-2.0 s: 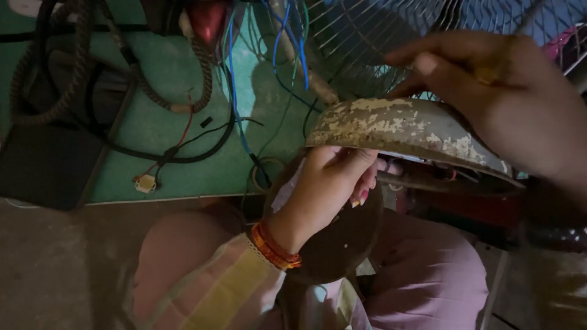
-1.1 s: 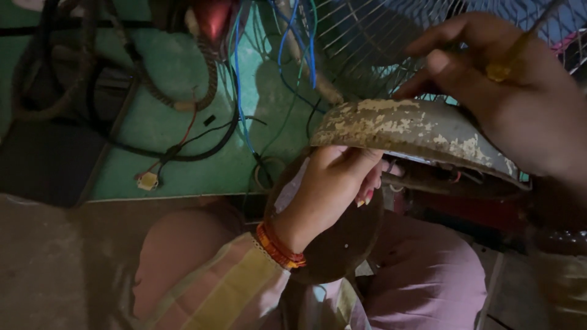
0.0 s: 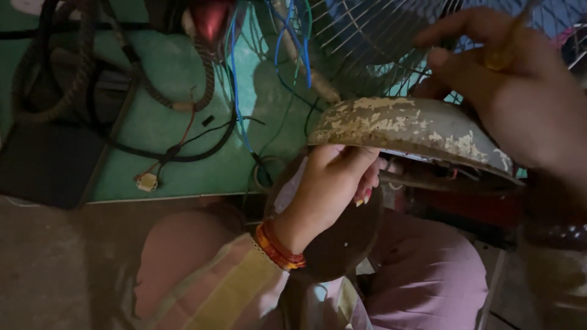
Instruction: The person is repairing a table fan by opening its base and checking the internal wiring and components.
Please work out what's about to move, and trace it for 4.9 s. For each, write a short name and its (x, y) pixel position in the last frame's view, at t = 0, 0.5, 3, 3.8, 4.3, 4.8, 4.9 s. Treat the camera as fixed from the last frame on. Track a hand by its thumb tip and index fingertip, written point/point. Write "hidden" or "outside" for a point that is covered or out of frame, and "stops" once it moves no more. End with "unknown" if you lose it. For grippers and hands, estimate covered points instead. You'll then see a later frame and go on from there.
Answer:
table fan with blue blades: (413, 78) (412, 78) (447, 30) (463, 47) (487, 18) outside outside
yellow-handled screwdriver: (512, 39) (533, 40) hidden hidden hidden hidden hidden
blue and green wires: (266, 64) (266, 64) (266, 64) (266, 64) (266, 64) (266, 64) (251, 28)
left hand: (374, 138)/(377, 162) (374, 138)/(375, 165) (349, 126)/(368, 137) (369, 125)/(377, 143) (324, 61)/(306, 67) (359, 74)/(348, 29) (307, 50)/(326, 27)
right hand: (439, 59)/(423, 45) (470, 43)/(455, 43) unknown

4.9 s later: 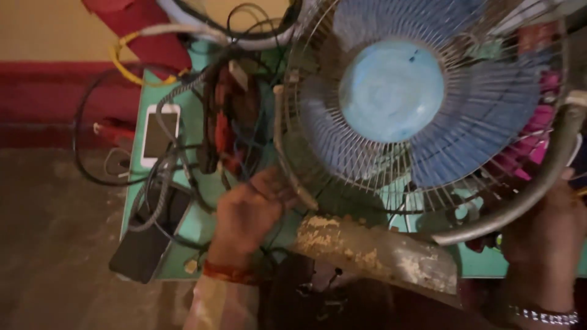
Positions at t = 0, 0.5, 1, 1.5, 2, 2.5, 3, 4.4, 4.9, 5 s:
table fan with blue blades: (390, 128) (389, 134) (399, 135) (401, 140) (393, 144) (393, 148) (384, 148) (378, 151) (380, 152) (385, 154)
yellow-handled screwdriver: hidden hidden hidden hidden hidden hidden (385, 281) (387, 277) (393, 269) (391, 272)
blue and green wires: (252, 160) (251, 161) (252, 162) (211, 155) (195, 160) (181, 171) (178, 176) stops
left hand: (256, 190)/(276, 170) (277, 129)/(291, 130) (265, 126)/(278, 148) (238, 113)/(253, 122) (226, 114)/(248, 133) (227, 142)/(250, 136) (225, 142)/(250, 136) (225, 139)/(242, 122) (215, 141)/(207, 118) (218, 142)/(208, 117)
right hand: (569, 167)/(523, 158) (585, 149)/(540, 150) (583, 157)/(562, 159) outside/(552, 160) outside/(569, 172) outside/(572, 199) (359, 320)/(394, 242) (381, 294)/(384, 235) (405, 294)/(410, 253) (408, 293)/(409, 252)

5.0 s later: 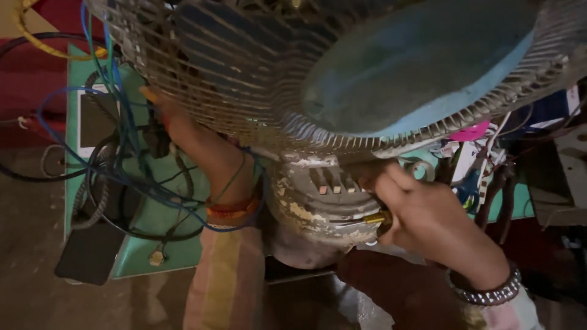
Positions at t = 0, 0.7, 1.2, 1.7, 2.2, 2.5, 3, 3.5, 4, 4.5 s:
table fan with blue blades: (349, 101) (332, 79) (319, 68) (314, 70) (312, 69) (325, 81) (346, 95) (333, 103) (345, 94) (355, 92)
yellow-handled screwdriver: (367, 220) (463, 110) (444, 86) (442, 83) (443, 85) (484, 94) (478, 151) (466, 142) (462, 145) (452, 151)
round brown base cover plate: (305, 248) (323, 235) (316, 226) (310, 221) (311, 221) (322, 237) (320, 255) (324, 249) (328, 244) (302, 249)
blue and green wires: (124, 151) (126, 138) (131, 126) (139, 122) (141, 124) (139, 141) (169, 158) (159, 146) (138, 142) (131, 148)
left hand: (166, 108)/(151, 84) (160, 100)/(156, 67) (158, 73)/(183, 53) (148, 54)/(194, 67) (157, 62)/(194, 71) (141, 69)/(187, 90) (175, 95)/(205, 87) (178, 91)/(209, 115) (165, 91)/(180, 71) (173, 103)/(195, 76)
right hand: (384, 237)/(382, 197) (444, 110)/(440, 85) (410, 94)/(411, 81) (406, 86)/(406, 74) (406, 91)/(410, 76) (424, 99)/(427, 85) (426, 150)/(427, 139) (417, 136)/(426, 116) (415, 128)/(434, 106) (414, 143)/(425, 138)

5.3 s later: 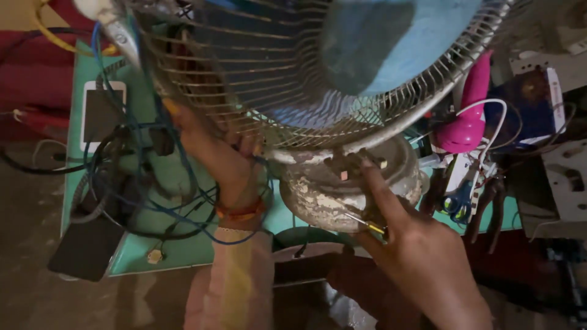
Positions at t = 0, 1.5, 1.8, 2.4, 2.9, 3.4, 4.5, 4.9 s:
table fan with blue blades: (335, 82) (350, 93) (355, 97) (361, 96) (358, 90) (347, 87) (374, 102) (383, 102)
yellow-handled screwdriver: (370, 225) (349, 221) (384, 225) (390, 212) (381, 212) (403, 190) hidden hidden
blue and green wires: (147, 156) (156, 163) (156, 157) (157, 154) (151, 150) (159, 147) stops
left hand: (173, 114)/(199, 107) (186, 114)/(196, 89) (199, 115)/(200, 85) (196, 110)/(201, 81) (197, 111)/(207, 85) (203, 103)/(233, 113) (215, 102)/(204, 74) (216, 97)/(239, 92)
right hand: (355, 239)/(371, 166) (353, 242)/(352, 176) (364, 253)/(381, 175) (386, 243)/(389, 180) (380, 245)/(386, 175) (418, 200)/(412, 167) (391, 207)/(375, 189) (388, 210)/(373, 198)

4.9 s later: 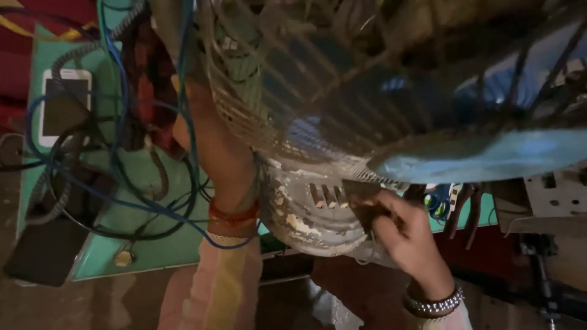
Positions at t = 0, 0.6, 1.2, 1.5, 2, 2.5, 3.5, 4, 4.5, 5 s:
table fan with blue blades: (376, 105) (382, 100) (369, 94) (366, 86) (364, 83) (360, 80) (347, 91) (346, 93) (349, 133) (337, 159)
yellow-handled screwdriver: hidden hidden (482, 151) (486, 154) (478, 148) (477, 149) (477, 143) (481, 147) (381, 294) (409, 286)
blue and green wires: (119, 156) (125, 151) (149, 157) (147, 146) (155, 154) (163, 160) (187, 135) (179, 120) (224, 221) (224, 221)
left hand: (189, 100)/(216, 92) (184, 105)/(188, 78) (185, 83)/(212, 127) (189, 83)/(218, 122) (189, 98)/(219, 128) (191, 103)/(217, 129) (195, 109)/(218, 130) (206, 107)/(223, 101) (258, 242)/(243, 212) (331, 271)/(306, 248)
right hand: (379, 218)/(364, 204) (495, 171)/(487, 168) (474, 134)/(453, 146) (473, 135)/(451, 149) (458, 130)/(441, 150) (459, 128)/(437, 145) (459, 121)/(438, 143) (475, 136)/(449, 148) (367, 284)/(374, 268) (370, 254)/(377, 234)

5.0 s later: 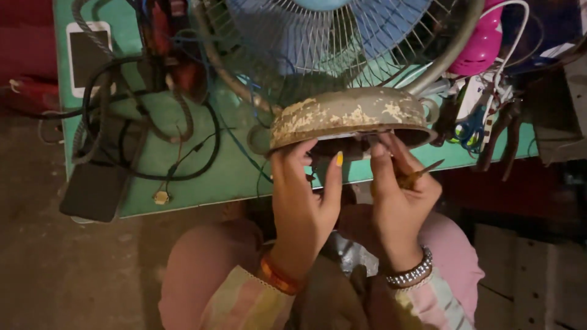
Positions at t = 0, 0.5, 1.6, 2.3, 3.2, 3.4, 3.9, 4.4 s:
table fan with blue blades: (335, 50) (332, 56) (332, 58) (332, 55) (342, 64) stops
yellow-handled screwdriver: (417, 175) (408, 172) (391, 167) hidden (395, 53) (392, 55) (391, 49) (388, 49)
left hand: (338, 161)/(312, 138) (330, 145)/(308, 146) (331, 144)/(309, 143) (343, 150)/(330, 139) (358, 140)/(357, 137) (357, 141)/(357, 137) (357, 139)/(357, 133) (361, 137)/(359, 132)
right hand: (377, 152)/(383, 132) (369, 140)/(378, 138) (368, 136)/(375, 135) (482, 66)/(468, 81) (381, 72)/(376, 83) (379, 76)/(377, 89) (372, 67)/(369, 82) (378, 70)/(374, 81)

